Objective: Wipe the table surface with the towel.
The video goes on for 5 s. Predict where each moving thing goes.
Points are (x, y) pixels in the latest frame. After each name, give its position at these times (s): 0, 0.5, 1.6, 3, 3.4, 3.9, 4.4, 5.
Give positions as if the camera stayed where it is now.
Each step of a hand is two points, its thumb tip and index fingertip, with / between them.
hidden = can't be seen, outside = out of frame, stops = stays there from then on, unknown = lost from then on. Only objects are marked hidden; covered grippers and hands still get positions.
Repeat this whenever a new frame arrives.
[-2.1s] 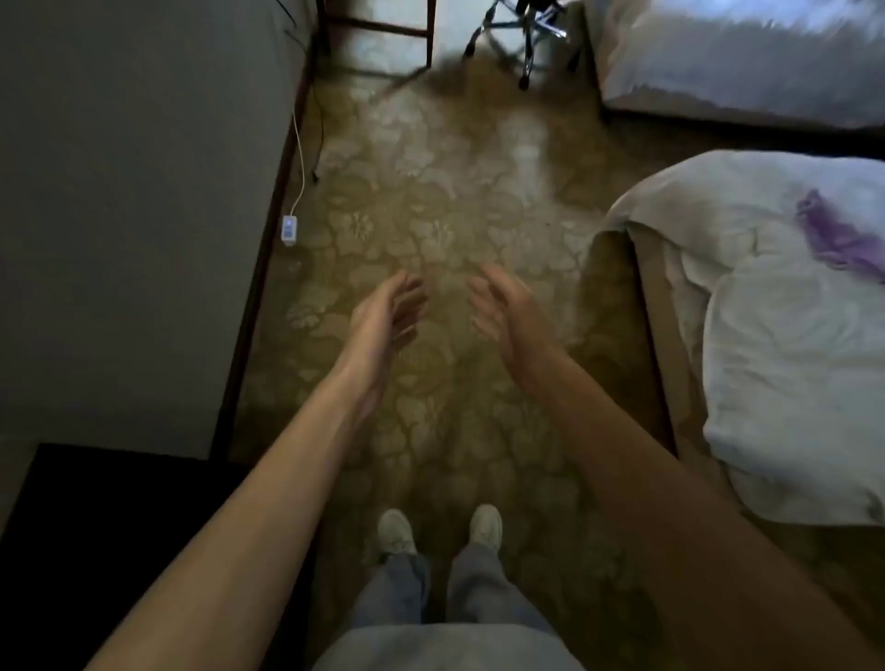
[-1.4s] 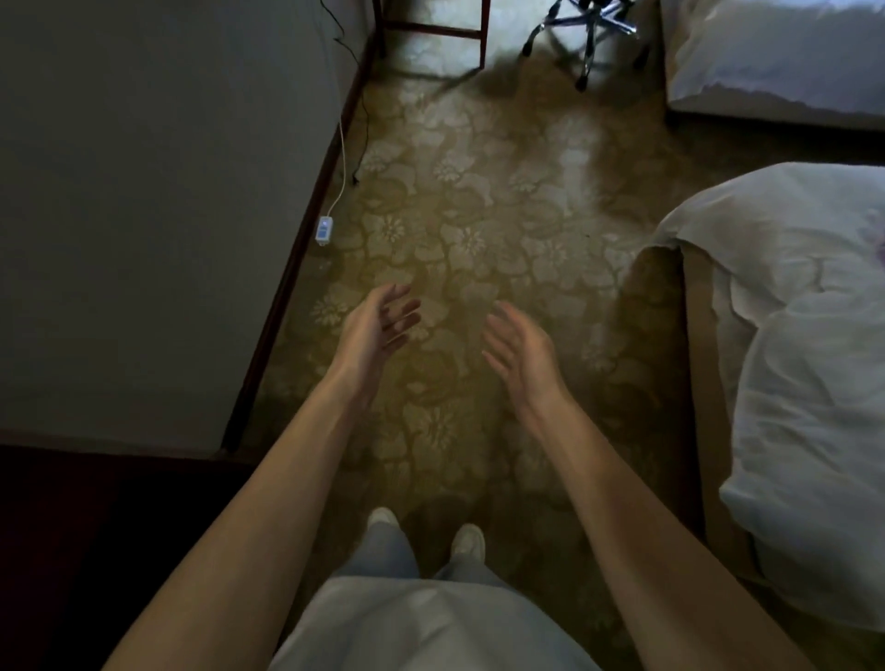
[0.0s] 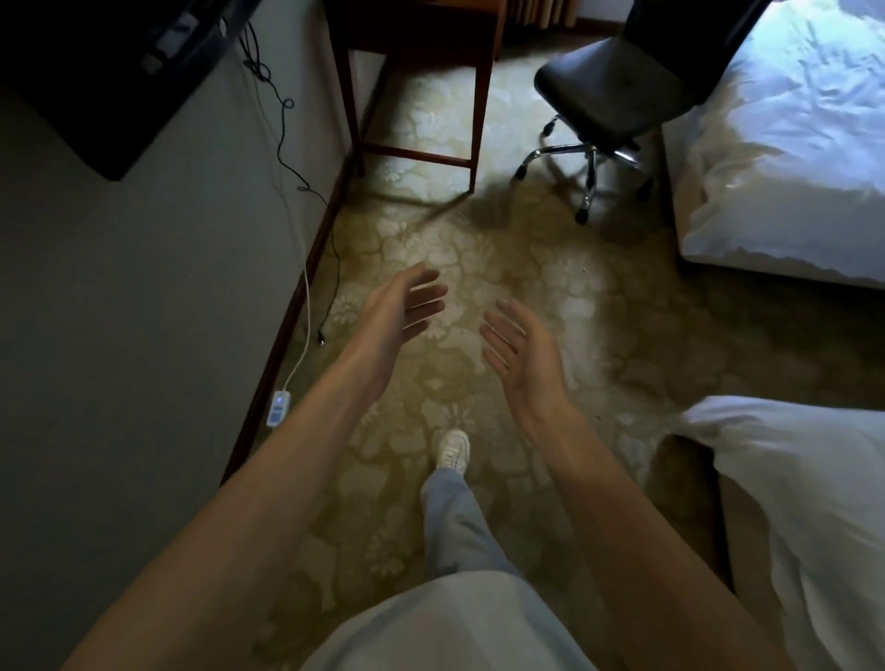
left hand: (419, 269)/(444, 276) (443, 53)/(460, 70) outside outside outside outside outside outside
right hand: (506, 305)/(492, 303) (496, 87)/(483, 92) outside outside outside outside outside outside

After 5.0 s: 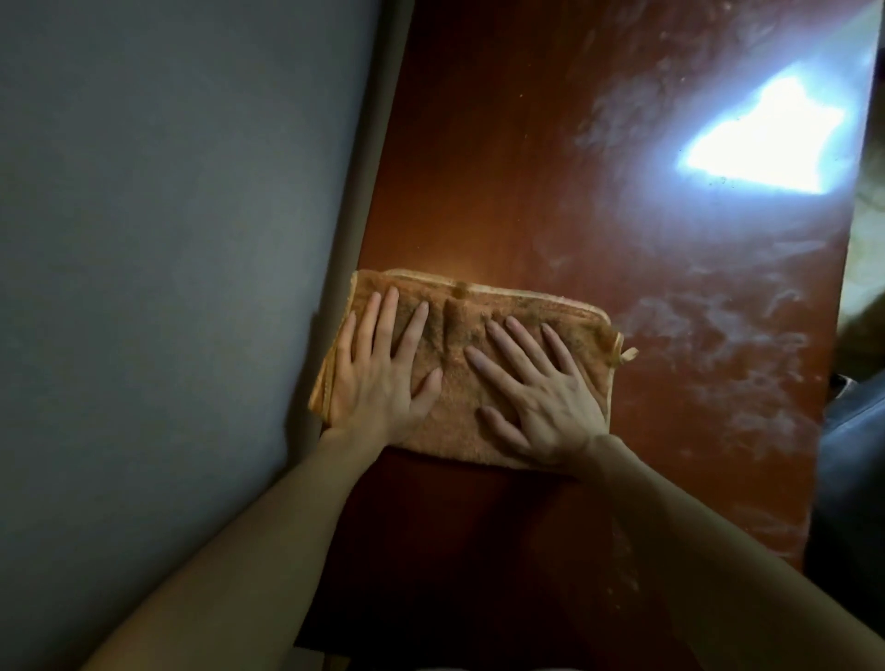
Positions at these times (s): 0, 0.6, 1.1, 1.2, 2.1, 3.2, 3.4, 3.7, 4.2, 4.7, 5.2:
orange-brown folded towel: (466, 371) (483, 215) (489, 178) (487, 182) (459, 417) outside outside outside outside outside (587, 573)
left hand: (433, 366)/(414, 303) (452, 218)/(434, 152) (458, 181)/(439, 115) (457, 181)/(438, 116) (430, 397)/(400, 332) (453, 658)/(420, 596) outside/(481, 621) outside/(506, 606) (536, 638)/(508, 565) (538, 594)/(513, 524) (542, 514)/(520, 448)
right hand: (484, 404)/(476, 342) (500, 256)/(497, 198) (504, 220)/(501, 160) (502, 218)/(500, 160) (478, 428)/(477, 367) outside/(505, 632) outside/(563, 657) outside/(594, 640) (567, 656)/(579, 590) (575, 615)/(585, 552) (579, 528)/(589, 468)

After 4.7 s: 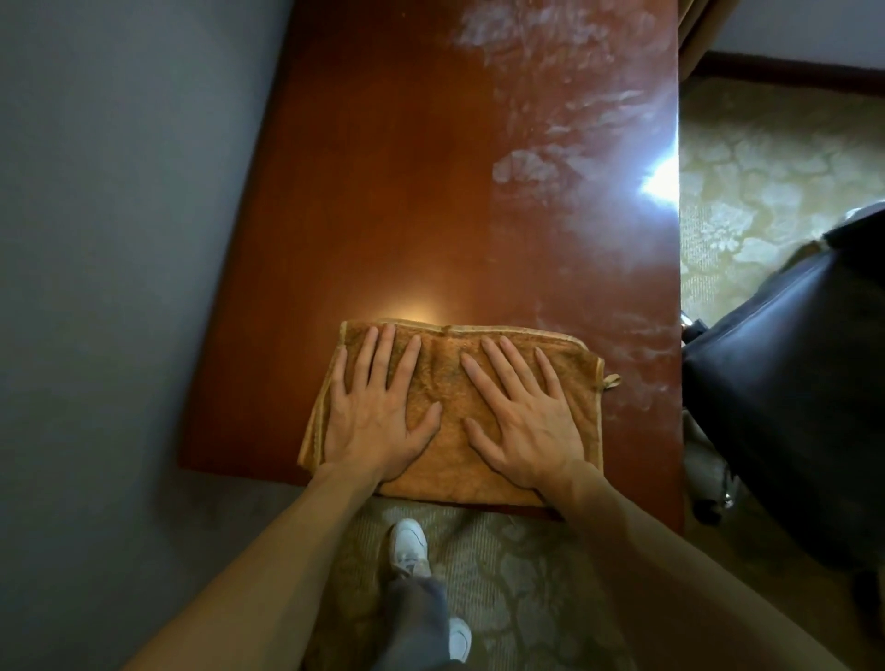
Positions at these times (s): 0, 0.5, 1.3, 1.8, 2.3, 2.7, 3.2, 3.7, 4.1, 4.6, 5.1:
orange-brown folded towel: (458, 414) (457, 338) (457, 257) (458, 208) (458, 164) (463, 136) (466, 103) (465, 100) (451, 160) (435, 277) (425, 408)
left hand: (435, 401)/(408, 337) (435, 327)/(410, 268) (434, 240)/(409, 186) (438, 191)/(412, 138) (439, 147)/(414, 98) (444, 116)/(421, 68) (449, 84)/(427, 38) (447, 82)/(422, 38) (428, 150)/(401, 105) (412, 270)/(381, 218) (397, 403)/(365, 344)
right hand: (470, 414)/(473, 351) (469, 336)/(472, 278) (468, 254)/(474, 203) (469, 205)/(479, 160) (471, 157)/(479, 115) (474, 129)/(482, 89) (478, 94)/(485, 55) (478, 94)/(489, 53) (463, 156)/(473, 111) (448, 275)/(459, 225) (438, 408)/(452, 349)

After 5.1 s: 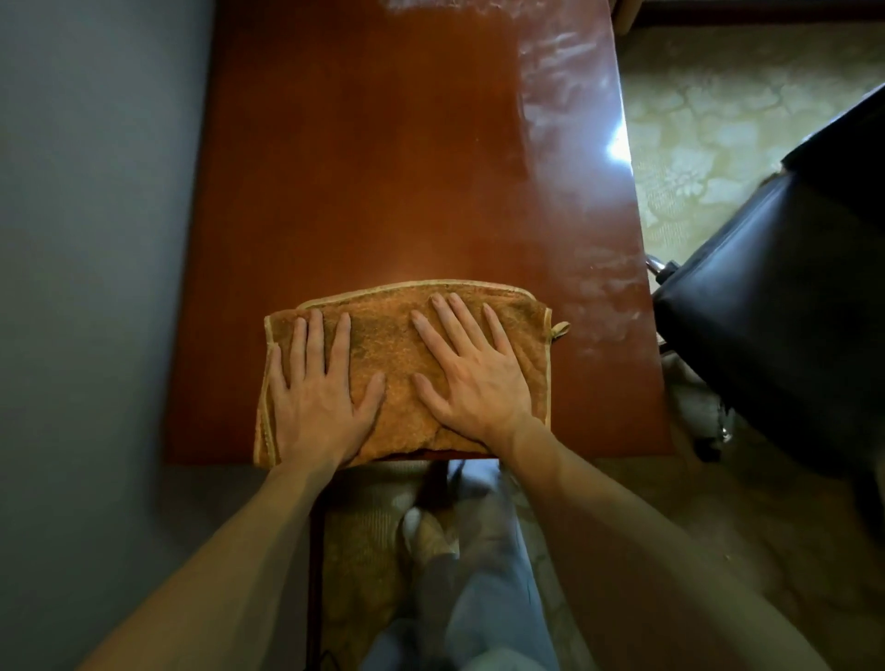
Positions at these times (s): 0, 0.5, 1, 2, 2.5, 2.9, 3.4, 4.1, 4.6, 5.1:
orange-brown folded towel: (405, 372) (414, 393) (518, 422) (566, 382) (562, 339) (556, 289) (549, 219) (544, 147) (542, 105) (541, 67)
left hand: (376, 370)/(336, 317) (390, 391)/(345, 337) (492, 432)/(448, 369) (554, 376)/(516, 315) (552, 334)/(520, 276) (543, 287)/(520, 228) (539, 218)/(519, 162) (535, 144)/(512, 95) (534, 99)/(512, 51) (535, 59)/(512, 15)
right hand: (418, 369)/(423, 309) (434, 392)/(435, 332) (536, 441)/(538, 378) (595, 371)/(602, 314) (588, 322)/(590, 271) (576, 275)/(578, 221) (567, 206)/(570, 158) (558, 129)/(557, 87) (555, 86)/(553, 47) (556, 48)/(553, 8)

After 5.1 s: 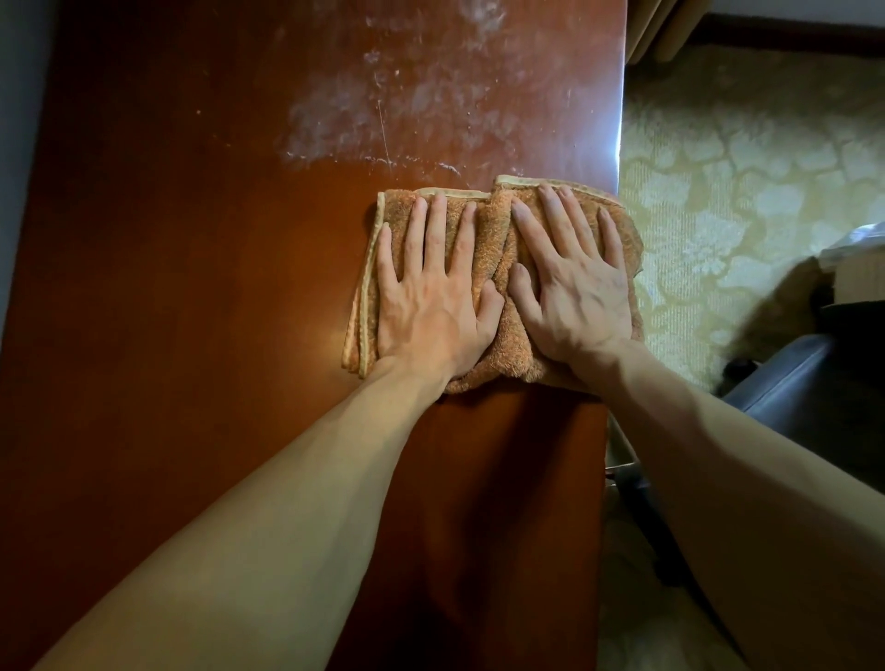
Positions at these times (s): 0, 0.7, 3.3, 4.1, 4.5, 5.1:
orange-brown folded towel: (496, 285) (502, 215) hidden (472, 556) (419, 634) (373, 612)
left hand: (487, 277)/(462, 202) (494, 204)/(467, 133) unknown
right hand: (521, 262)/(526, 195) (530, 188)/(536, 125) unknown

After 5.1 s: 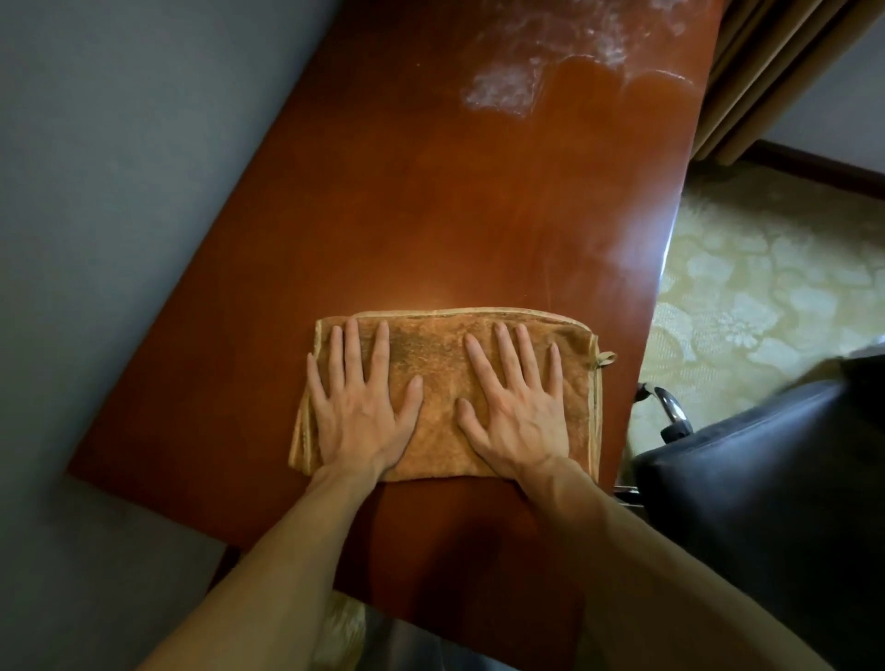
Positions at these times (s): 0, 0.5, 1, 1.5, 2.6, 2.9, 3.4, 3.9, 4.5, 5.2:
orange-brown folded towel: (449, 394) (445, 278) (457, 178) (471, 111) (498, 36) (497, 36) (481, 74) (445, 137) (386, 238) (349, 226)
left hand: (412, 376)/(375, 324) (414, 255)/(385, 205) (433, 154)/(412, 105) (454, 88)/(435, 44) (485, 15)/outside (484, 13)/outside (467, 52)/(454, 16) (434, 117)/(418, 75) (369, 220)/(377, 177) (332, 205)/(326, 160)
right hand: (462, 399)/(477, 337) (457, 283)/(477, 230) (470, 180)/(494, 135) (484, 109)/(509, 74) (507, 26)/outside (506, 23)/outside (490, 67)/(515, 35) (454, 136)/(470, 93) (393, 243)/(405, 197) (357, 234)/(369, 184)

